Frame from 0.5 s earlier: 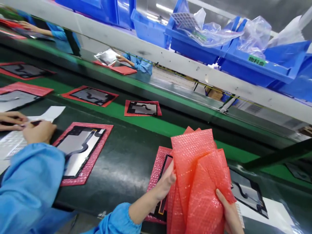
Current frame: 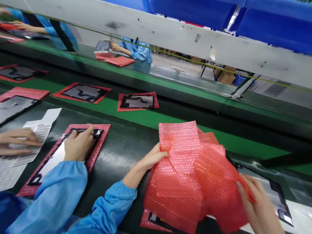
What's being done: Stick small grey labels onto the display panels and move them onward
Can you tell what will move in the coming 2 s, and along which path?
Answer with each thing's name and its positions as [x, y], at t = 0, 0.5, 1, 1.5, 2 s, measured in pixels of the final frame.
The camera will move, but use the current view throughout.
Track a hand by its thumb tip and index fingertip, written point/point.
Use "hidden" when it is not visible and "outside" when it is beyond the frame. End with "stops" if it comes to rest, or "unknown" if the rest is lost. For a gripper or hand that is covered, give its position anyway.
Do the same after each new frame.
stack of red bubble-wrap sleeves: [193, 177] [193, 194] [183, 193] [182, 188] [179, 186]
right hand: [239, 187]/[235, 178] [229, 192]/[218, 188] [198, 153]/[198, 157] unknown

